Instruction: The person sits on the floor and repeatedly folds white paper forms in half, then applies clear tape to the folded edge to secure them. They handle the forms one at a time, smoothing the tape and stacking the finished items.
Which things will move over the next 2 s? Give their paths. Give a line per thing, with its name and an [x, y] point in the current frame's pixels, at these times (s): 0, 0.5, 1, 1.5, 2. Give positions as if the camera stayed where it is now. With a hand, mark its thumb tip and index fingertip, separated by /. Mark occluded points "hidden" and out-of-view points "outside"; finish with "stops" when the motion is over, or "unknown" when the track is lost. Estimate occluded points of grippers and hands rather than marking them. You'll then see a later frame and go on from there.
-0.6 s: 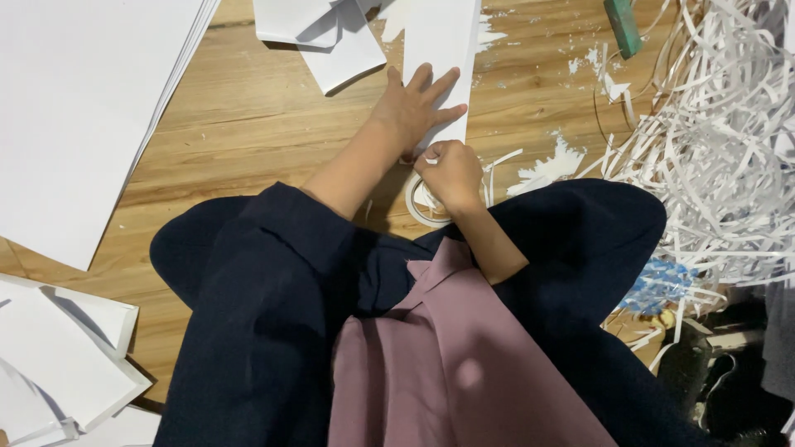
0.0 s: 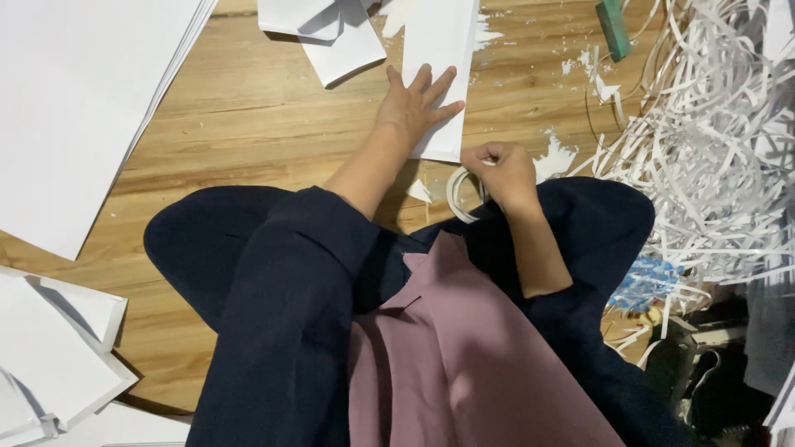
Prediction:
folded white paper form: [437, 75] [437, 75] [437, 75] [442, 62] [471, 98]
roll of tape: [473, 194] [474, 195] [473, 185] [410, 197] [422, 203]
left hand: [403, 143]/[462, 104] [400, 141]/[460, 106] [404, 142]/[463, 102] [403, 120]/[401, 104] [409, 146]/[411, 142]
right hand: [463, 157]/[466, 162] [463, 158]/[465, 163] [464, 153]/[464, 154] [418, 154]/[421, 154] [415, 159]/[416, 156]

